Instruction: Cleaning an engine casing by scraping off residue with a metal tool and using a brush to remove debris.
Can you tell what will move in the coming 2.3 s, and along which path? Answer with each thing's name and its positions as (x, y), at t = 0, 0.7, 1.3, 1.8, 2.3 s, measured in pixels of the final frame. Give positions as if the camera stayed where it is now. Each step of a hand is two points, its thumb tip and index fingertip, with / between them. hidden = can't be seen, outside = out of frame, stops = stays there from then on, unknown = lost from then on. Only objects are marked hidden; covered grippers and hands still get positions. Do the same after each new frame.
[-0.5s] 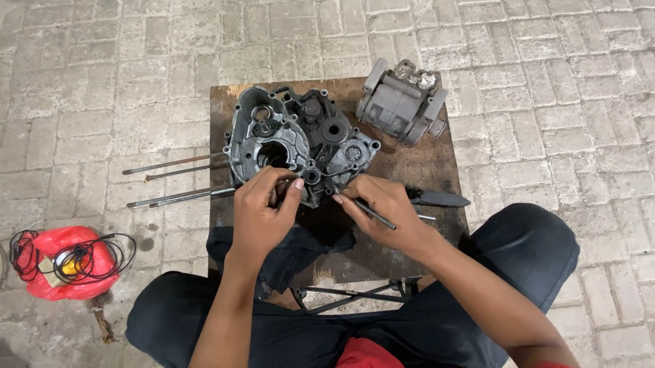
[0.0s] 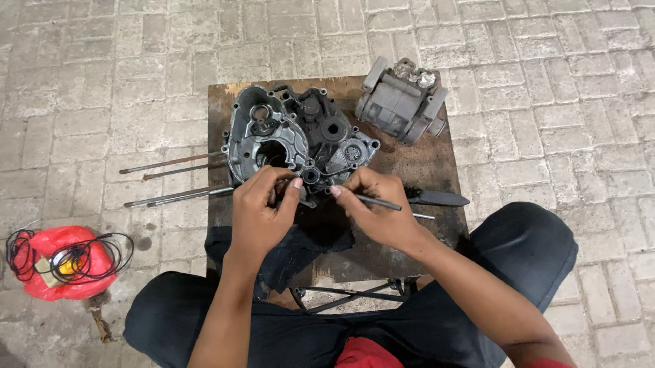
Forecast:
thin metal scraper tool: (369, 199) (367, 179) (366, 165) (368, 177) (380, 202)
right hand: (335, 188)/(346, 200) (339, 175)/(347, 186) (337, 170)/(346, 181) (338, 181)/(347, 184) (355, 206)/(360, 204)

